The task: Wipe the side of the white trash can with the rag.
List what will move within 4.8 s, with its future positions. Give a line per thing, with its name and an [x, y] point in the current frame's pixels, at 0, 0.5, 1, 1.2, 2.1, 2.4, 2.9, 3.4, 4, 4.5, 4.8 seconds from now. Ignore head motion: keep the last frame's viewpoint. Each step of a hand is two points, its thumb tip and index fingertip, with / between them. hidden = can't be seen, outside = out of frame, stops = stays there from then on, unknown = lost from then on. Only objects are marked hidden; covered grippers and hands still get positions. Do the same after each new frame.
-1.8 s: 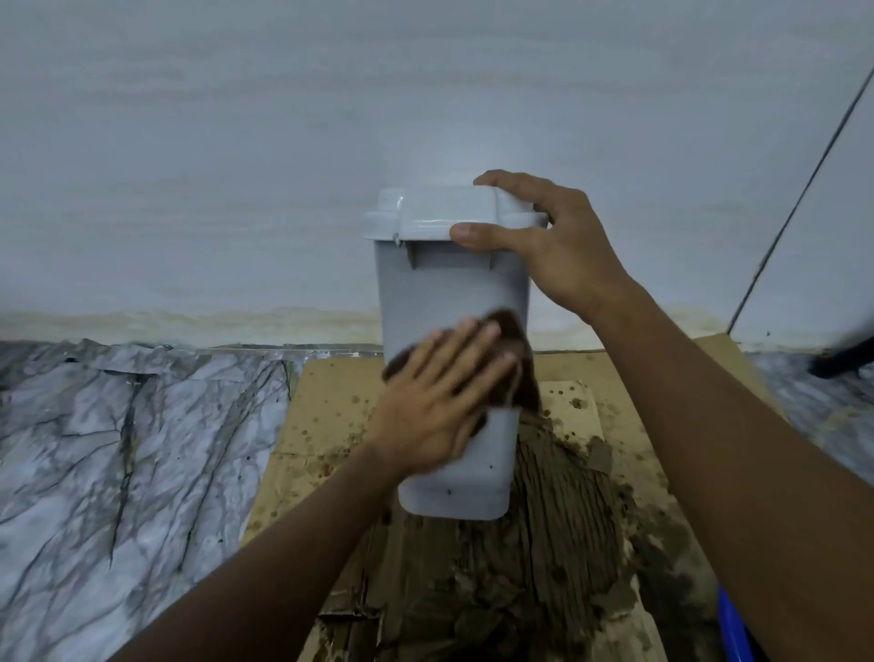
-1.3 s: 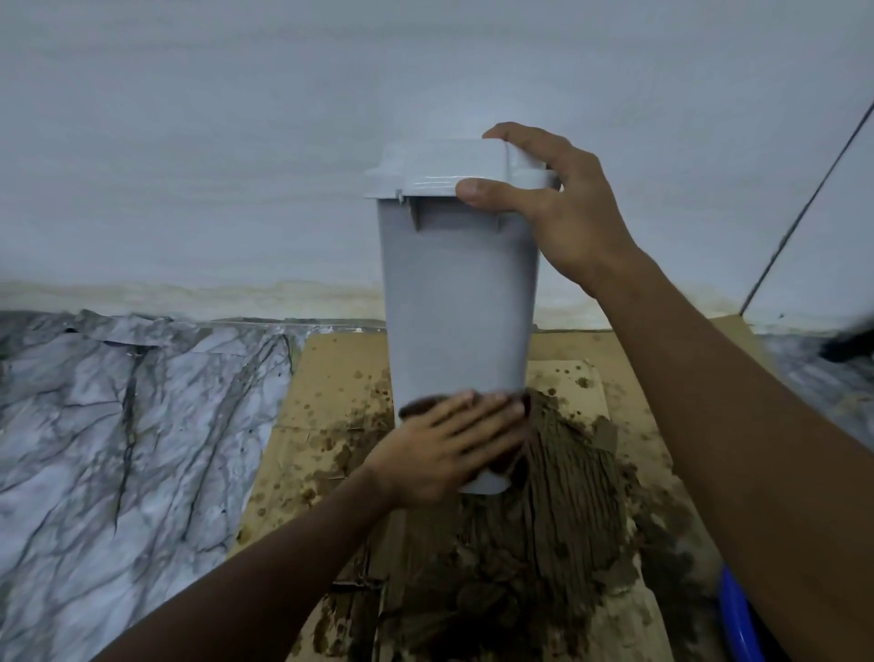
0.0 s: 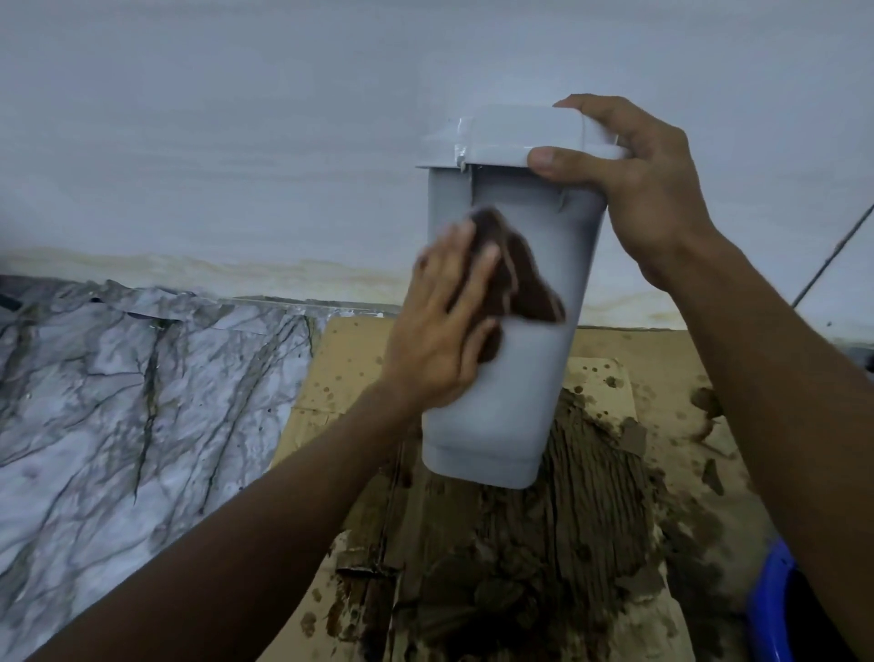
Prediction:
white lidded trash can: [505, 291] [507, 296] [506, 311] [509, 319] [519, 348] [509, 392] [507, 388] [516, 387] [567, 439] [569, 446] [570, 446]
brown rag: [503, 280] [495, 452] [521, 309] [492, 445] [389, 243] [444, 302] [444, 288] [458, 280] [519, 354] [471, 390] [456, 361]
left hand: [484, 297]/[470, 236] [512, 489]/[560, 453] [520, 336]/[537, 279] [488, 461]/[543, 438] [368, 210]/[412, 209] [437, 291]/[445, 259] [455, 276]/[432, 242] [474, 279]/[454, 235] [545, 372]/[541, 293] [499, 407]/[465, 327] [470, 370]/[453, 302]
right hand: [539, 154]/[554, 117] [531, 158]/[550, 121] [521, 174]/[543, 123] [522, 198]/[546, 135] [527, 379]/[540, 244] [551, 349]/[546, 305] [544, 338]/[592, 267] [555, 370]/[578, 290] [580, 372]/[632, 295] [606, 356]/[648, 281] [599, 358]/[665, 293]

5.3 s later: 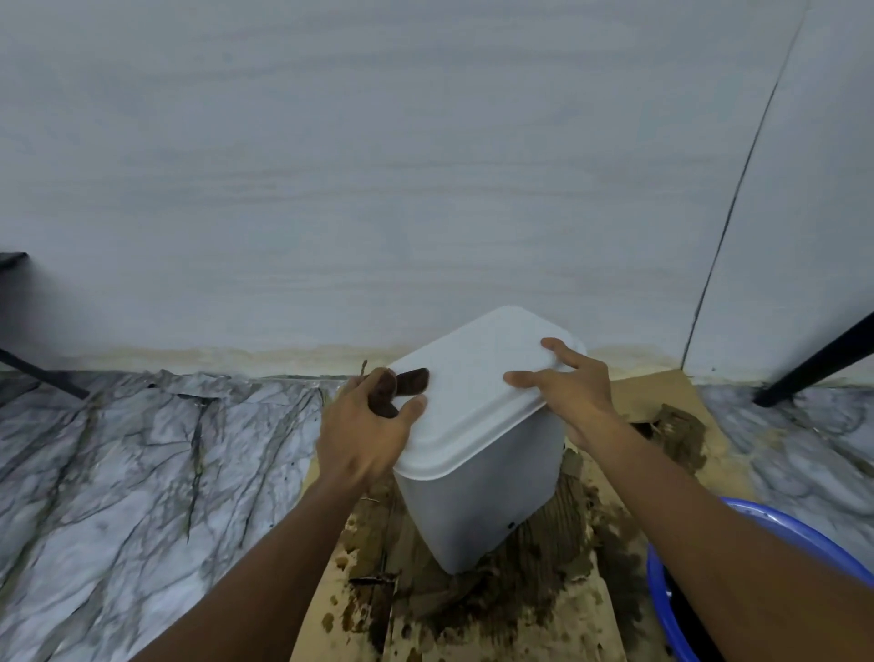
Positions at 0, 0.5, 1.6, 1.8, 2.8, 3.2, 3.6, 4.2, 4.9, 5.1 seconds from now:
white lidded trash can: [482, 431] [473, 428] [469, 432] [462, 431] [453, 429] [459, 430] [460, 432] [460, 430] [457, 432] [453, 427]
brown rag: [397, 386] [384, 353] [505, 357] [483, 392] [538, 387] [492, 395] [508, 388] [457, 384] [468, 406] [464, 407]
left hand: [421, 392]/[398, 374] [399, 367]/[385, 336] [529, 355]/[526, 331] [484, 389]/[488, 358] [560, 402]/[561, 370] [524, 401]/[514, 375] [531, 399]/[526, 368] [476, 363]/[465, 338] [478, 392]/[476, 350] [467, 398]/[458, 350]
right hand: [500, 368]/[532, 337] [498, 387]/[533, 362] [543, 424]/[554, 361] [543, 424]/[555, 358] [562, 429]/[560, 367] [562, 431]/[561, 366] [562, 430]/[560, 369] [556, 427]/[558, 365] [555, 425]/[559, 364] [526, 413]/[528, 350]

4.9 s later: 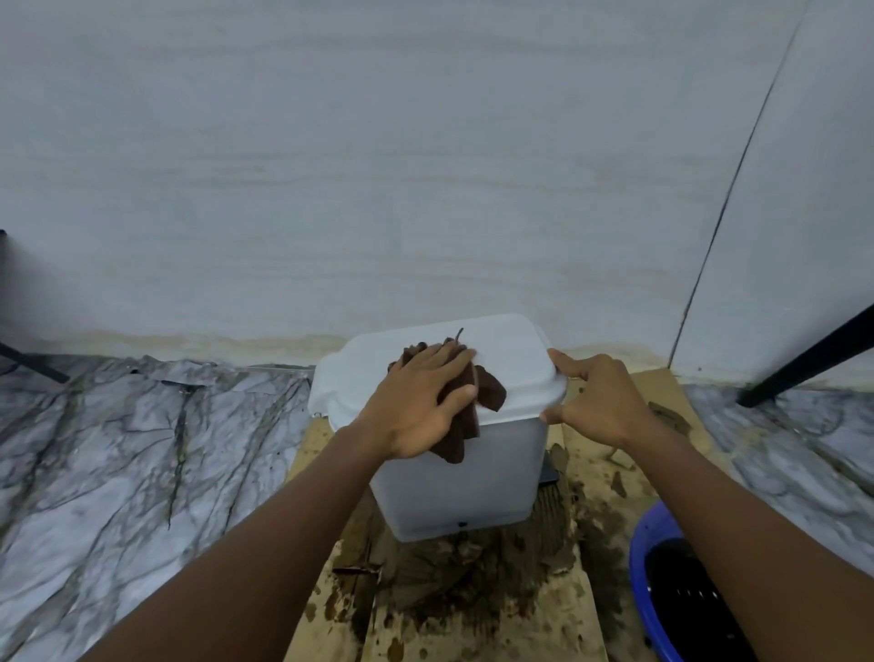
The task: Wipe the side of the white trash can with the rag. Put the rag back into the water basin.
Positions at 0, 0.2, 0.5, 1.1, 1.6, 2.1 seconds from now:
brown rag: [457, 396] [453, 397] [452, 404] [625, 485] outside outside
left hand: [468, 382]/[467, 340] [456, 388]/[449, 340] [461, 399]/[460, 372] [638, 485]/[647, 449] outside/[713, 650] outside/[709, 656]
right hand: [543, 417]/[549, 357] [515, 404]/[519, 342] [465, 408]/[460, 389] [680, 471]/[670, 444] outside outside

